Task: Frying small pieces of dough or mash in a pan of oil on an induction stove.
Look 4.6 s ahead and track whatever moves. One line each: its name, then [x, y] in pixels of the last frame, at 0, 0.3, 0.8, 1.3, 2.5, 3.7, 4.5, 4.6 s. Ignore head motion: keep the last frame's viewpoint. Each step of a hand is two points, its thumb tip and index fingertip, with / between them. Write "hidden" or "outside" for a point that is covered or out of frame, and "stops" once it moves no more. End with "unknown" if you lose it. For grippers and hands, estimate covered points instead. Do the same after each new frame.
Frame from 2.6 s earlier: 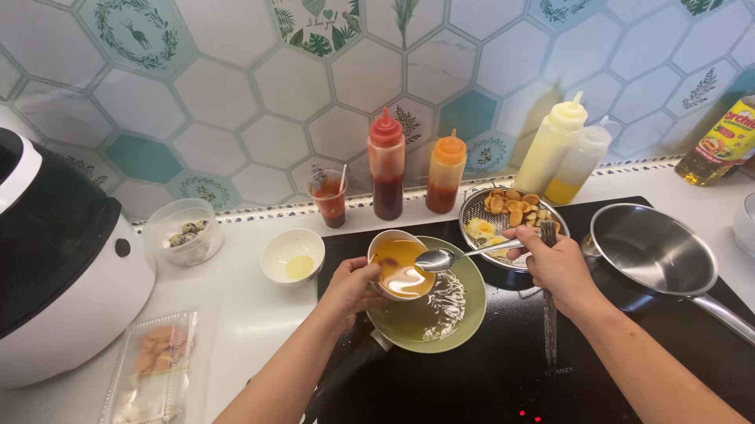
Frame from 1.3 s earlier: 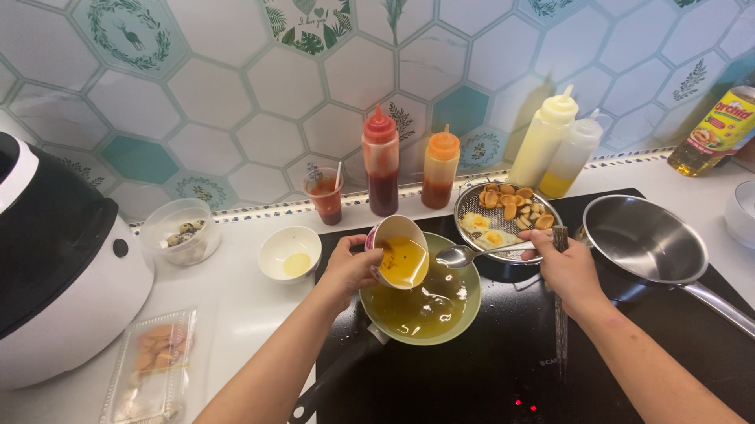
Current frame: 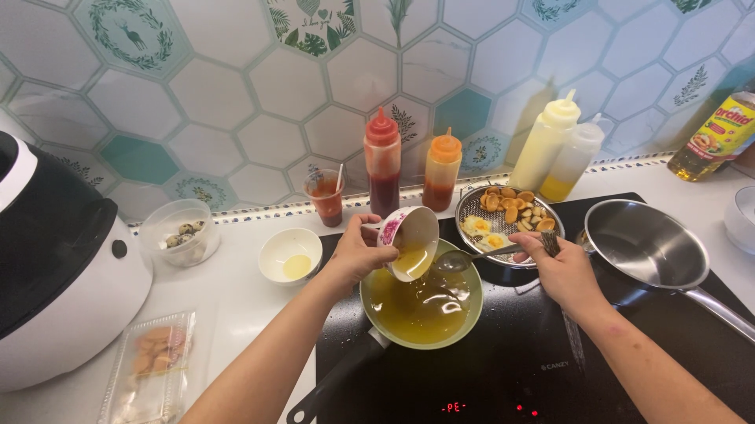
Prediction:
small bowl with pink flower pattern: [408, 243] [416, 235] [426, 222] [429, 206] [347, 223] [233, 219] [241, 218] [241, 218]
metal spoon: [475, 257] [476, 250] [473, 242] [462, 248] [417, 201] [303, 252] stops
pair of dark chopsticks: [565, 303] [567, 299] [559, 303] [546, 317] [506, 245] [407, 261] outside outside
left hand: [394, 253]/[379, 221] [401, 249]/[385, 217] [413, 242]/[392, 208] [416, 225]/[391, 195] [320, 233]/[331, 235] [233, 231]/[235, 239] [372, 383]/[345, 381] [373, 384]/[346, 381]
right hand: [525, 238]/[511, 238] [527, 236]/[514, 236] [536, 231]/[517, 232] [532, 236]/[512, 237] [487, 180]/[474, 187] [346, 223]/[350, 227] [546, 422]/[572, 415] outside/[572, 418]

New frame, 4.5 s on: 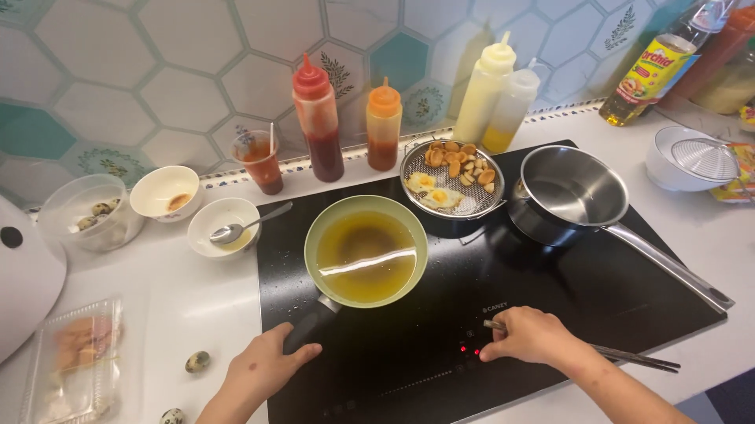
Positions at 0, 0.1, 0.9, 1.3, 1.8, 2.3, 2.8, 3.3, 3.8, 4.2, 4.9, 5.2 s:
pair of dark chopsticks: [586, 347] [587, 350] [469, 199] [505, 337] [504, 323] [484, 186] [460, 174] [464, 203] [436, 226] stops
plain white bowl with oil residue: [224, 228] [224, 228] [224, 228] [224, 228] [216, 225] [203, 236] [186, 237] stops
clear plastic clamshell box of sausage: [77, 365] [77, 365] [77, 365] [77, 365] [77, 365] [77, 365] [77, 365] [77, 365] [77, 365] [90, 356] [27, 385] [27, 385]
left hand: [318, 347]/[292, 348] [319, 347]/[293, 348] [324, 354]/[300, 350] [305, 323]/[292, 334] [200, 245]/[214, 244] [214, 253]/[220, 249] [239, 249]/[243, 253] [268, 265]/[262, 261] [193, 351]/[166, 339] [124, 385]/[56, 379] [111, 280]/[93, 269] [95, 276]/[82, 266]
right hand: [485, 357]/[508, 347] [484, 363]/[507, 350] [443, 201]/[448, 214] [426, 370]/[449, 353] [423, 344]/[448, 332] [467, 196]/[465, 211] [468, 201]/[472, 194] [484, 224]/[457, 208] [431, 203]/[401, 194] [206, 330]/[190, 317] [162, 409]/[171, 399] [143, 318]/[115, 316]

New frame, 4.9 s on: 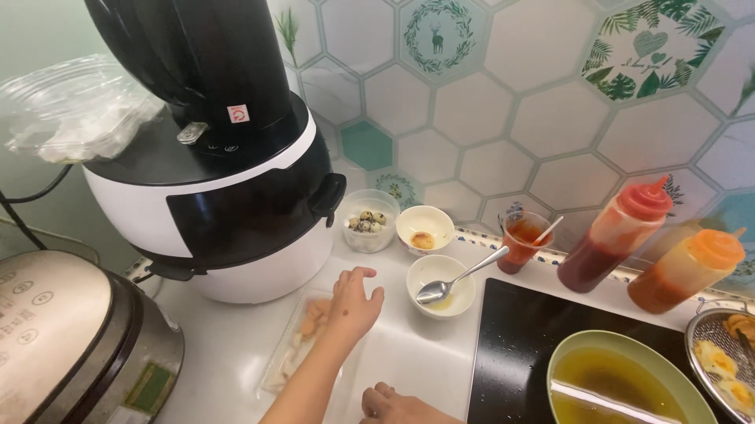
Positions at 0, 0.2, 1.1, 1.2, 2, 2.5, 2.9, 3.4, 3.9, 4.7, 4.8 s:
small bowl with pink flower pattern: [425, 230] [425, 230] [433, 230] [435, 232] [434, 213] [288, 327] [246, 335] stops
plain white bowl with oil residue: [441, 286] [441, 286] [441, 286] [441, 286] [441, 286] [441, 286] [441, 286] [441, 286] [441, 286] [442, 277] [441, 266]
clear plastic clamshell box of sausage: [301, 342] [301, 342] [330, 337] [328, 338] [380, 299] [380, 292] stops
rectangular steel container of dough: outside outside outside outside outside outside outside outside outside [418, 385] [418, 385]
grey translucent lid with orange valve: outside outside outside outside outside outside outside outside outside [417, 394] [417, 394]
left hand: [380, 292]/[370, 274] [374, 283]/[366, 268] [352, 368]/[298, 307] [358, 380]/[305, 313] [373, 310]/[342, 275] [214, 377]/[206, 379] outside outside [393, 386]/[372, 342] [370, 303]/[350, 290] [366, 308]/[348, 297]
right hand: outside [398, 345]/[384, 332] [467, 218]/[476, 220] [467, 226]/[469, 238] [461, 213]/[465, 223] [314, 316]/[323, 325] [257, 337]/[290, 316] outside/[302, 406] [463, 356]/[455, 337] [462, 297]/[459, 293] [455, 288]/[454, 283]

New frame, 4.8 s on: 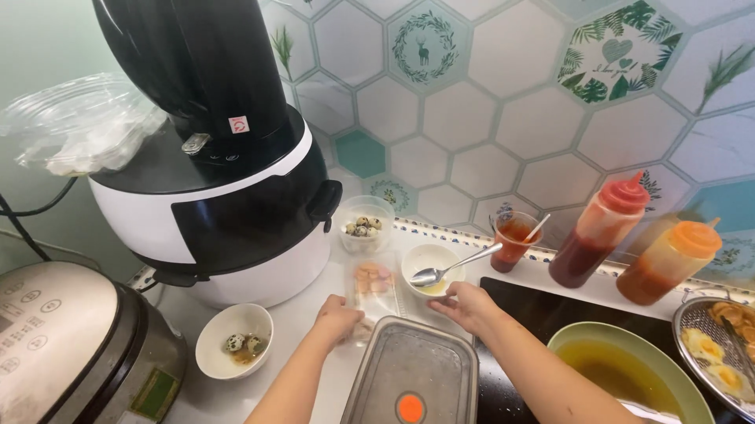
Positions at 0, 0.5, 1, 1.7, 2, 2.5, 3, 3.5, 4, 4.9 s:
plain white bowl with oil residue: [433, 271] [438, 245] stops
clear plastic clamshell box of sausage: [372, 294] [355, 310] [345, 311] stops
rectangular steel container of dough: [413, 384] [413, 384] [416, 417] [418, 397] [419, 394] [423, 410] [423, 410] [423, 410] [423, 410] [410, 396]
grey translucent lid with orange valve: [412, 392] [412, 392] [415, 408] [414, 380] [416, 374] [385, 358] outside outside outside outside
white paper towel: hidden hidden hidden hidden hidden outside outside [401, 415] [420, 422] [514, 331]
left hand: [361, 315]/[344, 306] [329, 324]/[319, 302] outside outside outside outside/[434, 399] outside outside [387, 339]/[380, 306] [372, 386]/[359, 357]
right hand: [447, 292]/[446, 287] [443, 263]/[445, 264] [481, 356]/[475, 341] [462, 343]/[456, 309] [453, 328]/[448, 309] [473, 299]/[463, 300] [449, 391]/[425, 350] [434, 339]/[434, 327] [432, 338]/[419, 325] [519, 330]/[504, 322]

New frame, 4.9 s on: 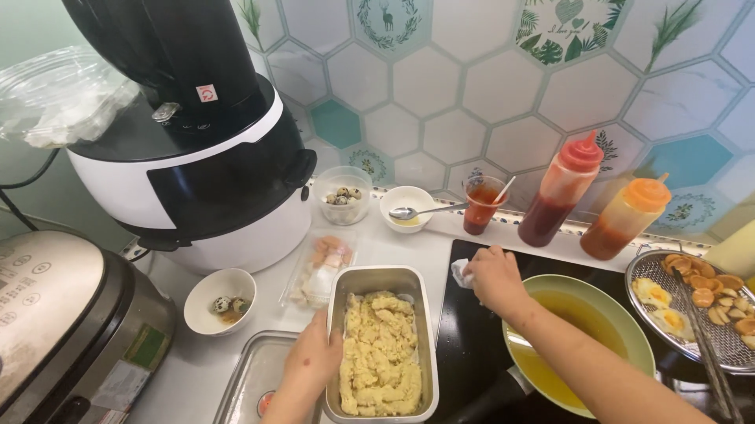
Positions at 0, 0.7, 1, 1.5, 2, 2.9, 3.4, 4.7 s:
plain white bowl with oil residue: [407, 208] [407, 208] [407, 208] [407, 208] [407, 208] [396, 190] [403, 197] [403, 176]
rectangular steel container of dough: [381, 344] [371, 340] [376, 333] [380, 306] stops
white paper towel: [464, 273] [422, 276] [430, 264] [451, 234] [387, 220] hidden hidden hidden
left hand: [339, 331]/[329, 306] [328, 328]/[334, 320] [335, 321]/[342, 313] [443, 260]/[426, 214] [374, 215]/[372, 214] [383, 220]/[380, 217] [388, 238]/[388, 221] [387, 217]/[388, 216]
right hand: [479, 279]/[465, 272] [421, 286]/[413, 283] [415, 275]/[412, 271] [463, 254]/[447, 248] [438, 221]/[436, 224] [416, 200]/[410, 200] [417, 207]/[411, 208] [422, 183]/[419, 188]

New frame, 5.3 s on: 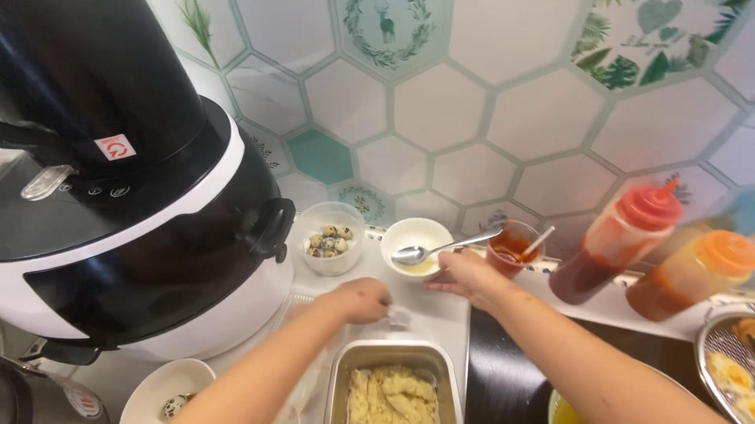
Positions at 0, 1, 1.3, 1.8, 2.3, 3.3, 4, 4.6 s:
plain white bowl with oil residue: [418, 249] [409, 264] stops
green frying pan: [578, 410] [578, 410] [578, 410] outside outside outside stops
rectangular steel container of dough: [392, 390] [392, 390] [392, 390] [392, 390] [392, 390] [389, 422] outside outside
left hand: [384, 315]/[386, 309] [392, 327]/[363, 309] [520, 420]/[510, 385] outside outside [337, 422]/[332, 383] outside outside
right hand: [441, 261]/[436, 259] [697, 377]/[685, 361] outside outside outside outside outside outside

